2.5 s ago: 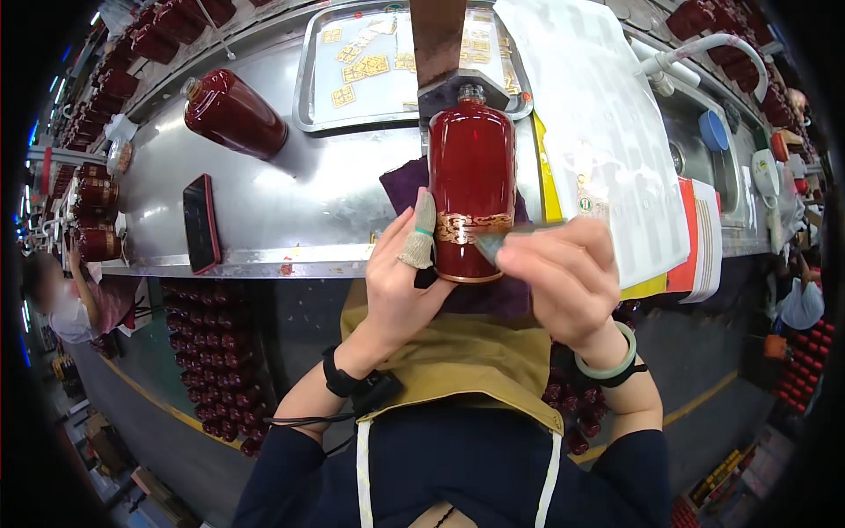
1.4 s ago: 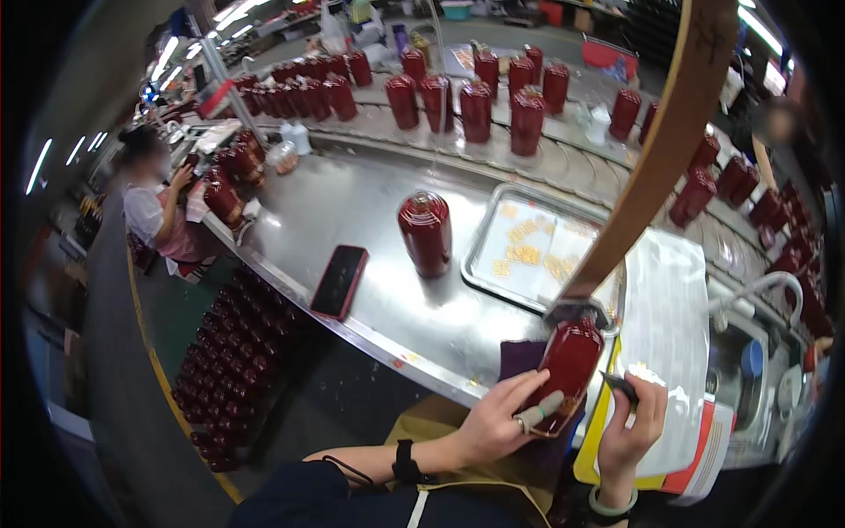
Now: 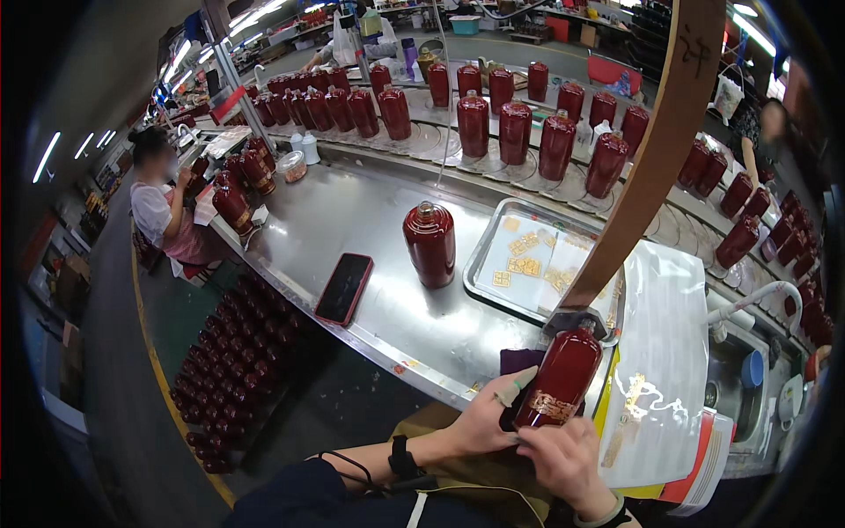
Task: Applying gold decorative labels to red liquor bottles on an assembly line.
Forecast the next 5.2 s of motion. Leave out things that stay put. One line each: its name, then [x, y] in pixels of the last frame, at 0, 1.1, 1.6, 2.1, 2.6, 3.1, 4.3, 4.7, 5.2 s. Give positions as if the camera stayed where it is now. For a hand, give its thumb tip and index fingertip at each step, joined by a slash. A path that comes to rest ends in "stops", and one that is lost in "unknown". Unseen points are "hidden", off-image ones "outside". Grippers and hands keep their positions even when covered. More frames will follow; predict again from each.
dark green scraper card: hidden hidden [556, 407] [631, 381] [609, 389] [567, 416] [588, 393] [533, 419] [583, 390]
left hand: [542, 439]/[538, 369] [523, 432]/[531, 376] [525, 430]/[533, 376] [522, 423]/[550, 396] [522, 425]/[549, 401] [522, 428]/[530, 388] [537, 433]/[552, 387] [531, 430]/[535, 373] [530, 427]/[535, 369]
right hand: [543, 430]/[542, 422] [553, 397]/[552, 382] [557, 425]/[558, 413] [638, 379]/[651, 357] [611, 396]/[624, 377] [560, 452]/[558, 430] [597, 410]/[598, 399] [553, 441]/[544, 427] [579, 414]/[574, 400]

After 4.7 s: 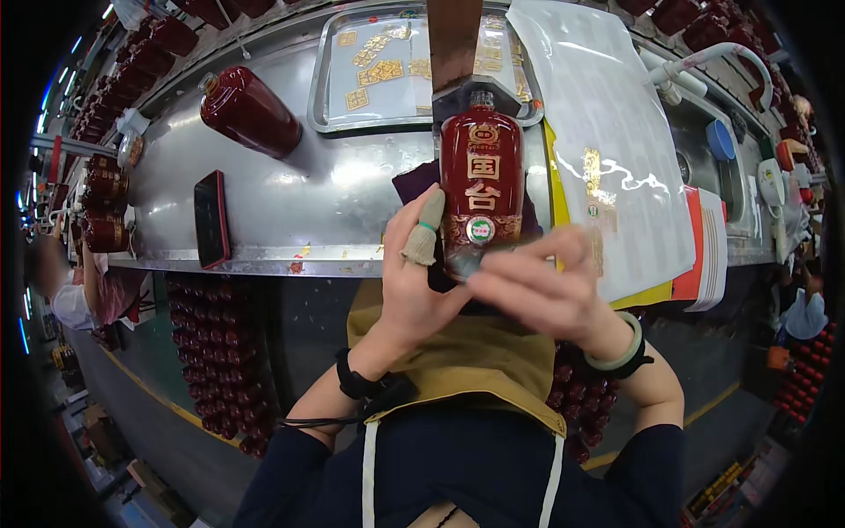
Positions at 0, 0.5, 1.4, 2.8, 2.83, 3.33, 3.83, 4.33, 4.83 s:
dark green scraper card: [467, 263] [520, 196] [601, 206] [592, 198] [585, 198] [518, 220] [567, 211] [483, 283] [475, 294]
left hand: [480, 267]/[443, 196] [476, 264]/[440, 191] [473, 262]/[509, 225] [493, 279]/[524, 221] [493, 277]/[523, 222] [468, 270]/[444, 204] [472, 260]/[505, 233] [467, 265]/[431, 192] [467, 266]/[443, 203]
right hand: [511, 281]/[487, 269] [530, 231]/[513, 216] [595, 206]/[612, 196] [593, 203]/[610, 185] [588, 203]/[603, 186] [537, 242]/[527, 232] [573, 219]/[581, 205] [518, 291]/[500, 277] [508, 309]/[491, 299]

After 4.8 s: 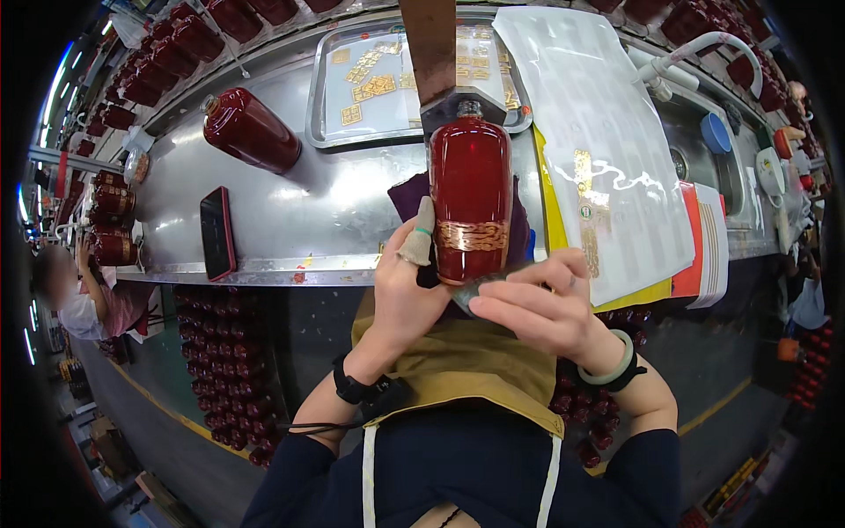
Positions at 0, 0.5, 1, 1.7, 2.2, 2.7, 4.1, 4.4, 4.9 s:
dark green scraper card: [467, 296] [489, 245] [496, 236] [484, 247] [469, 217] [486, 262] [553, 225] [550, 223] [535, 235]
left hand: [462, 271]/[436, 211] [462, 273]/[428, 209] [462, 272]/[437, 218] [463, 272]/[437, 217] [477, 274]/[442, 211] [460, 275]/[432, 215] [477, 286]/[491, 257] [469, 272]/[469, 246] [477, 274]/[447, 222]
right hand: [501, 310]/[482, 300] [515, 271]/[501, 259] [523, 267]/[509, 244] [511, 286]/[491, 259] [493, 229]/[486, 205] [517, 286]/[499, 270] [569, 214]/[571, 195] [557, 212]/[560, 198] [540, 217]/[539, 198]

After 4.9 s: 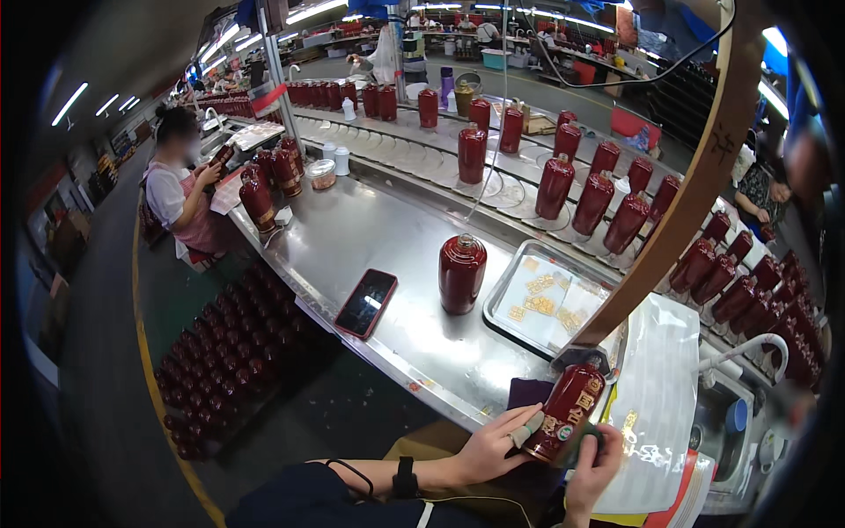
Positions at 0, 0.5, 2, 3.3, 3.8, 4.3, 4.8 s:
dark green scraper card: [584, 446] [621, 403] [564, 439] [531, 460] [618, 445] [601, 464] [553, 468]
left hand: [533, 454]/[544, 413] [524, 441]/[538, 393] [522, 453]/[538, 407] [528, 445]/[544, 398] [523, 396]/[526, 350] [507, 333]/[517, 318] [520, 321]/[531, 299]
right hand: [593, 437]/[599, 425] [624, 403]/[637, 387] [563, 459]/[564, 448] [547, 473]/[545, 461] [623, 451]/[628, 442] [554, 464]/[601, 439] [539, 464]/[543, 436]

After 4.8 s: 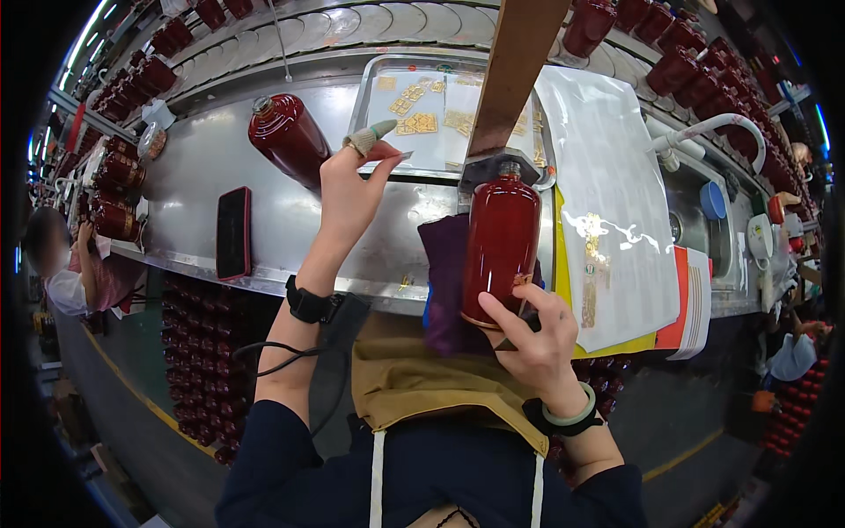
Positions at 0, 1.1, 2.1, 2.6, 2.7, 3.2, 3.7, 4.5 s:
dark green scraper card: [519, 330] hidden [568, 275] [549, 258] [552, 256] [556, 247] stops
square gold character label: [403, 156] [672, 195] [526, 258] [505, 247] [505, 246] [503, 239] stops
left hand: [392, 159]/[391, 127] [485, 330]/[451, 227] [494, 287]/[451, 210] [495, 244]/[473, 200] [493, 239]/[472, 196] [486, 226]/[477, 195] [492, 227]/[476, 195] [483, 225]/[473, 196]
right hand: [502, 325]/[485, 298] [674, 189]/[678, 197] [533, 256]/[546, 262] [519, 239]/[530, 233] [519, 237]/[530, 233] stops

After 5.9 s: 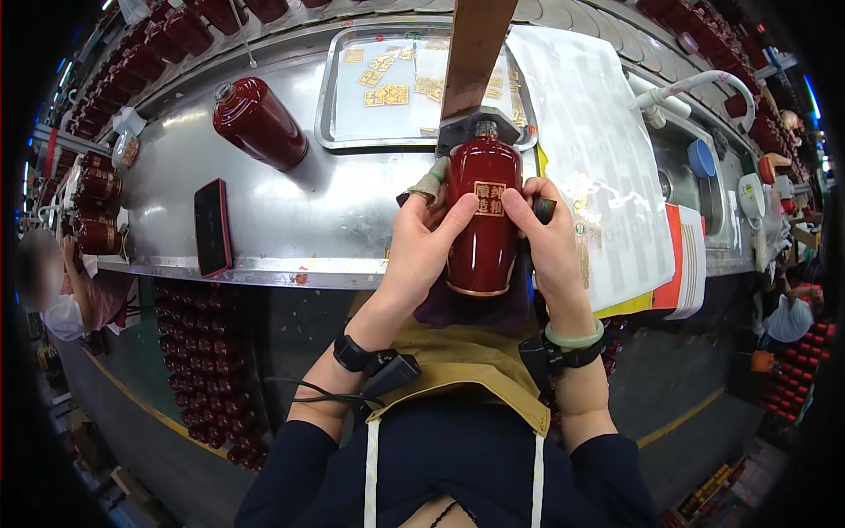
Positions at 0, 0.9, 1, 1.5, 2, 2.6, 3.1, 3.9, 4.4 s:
dark green scraper card: [543, 210] [540, 225] [519, 257] [508, 261] [507, 260] [560, 221] [538, 211] stops
left hand: [473, 195]/[456, 164] [472, 200]/[456, 165] [476, 205]/[456, 166] [477, 206]/[456, 167] [475, 204]/[454, 165] [443, 183]/[442, 159] [478, 202]/[450, 163] [481, 201]/[452, 162] [475, 195]/[455, 165]
right hand: [502, 195]/[518, 193] [541, 211]/[544, 189] [529, 236]/[531, 211] [509, 241]/[512, 221] [509, 242]/[514, 221] [575, 204]/[566, 188] [497, 200]/[515, 197] [496, 197]/[515, 195] [501, 194]/[514, 194]

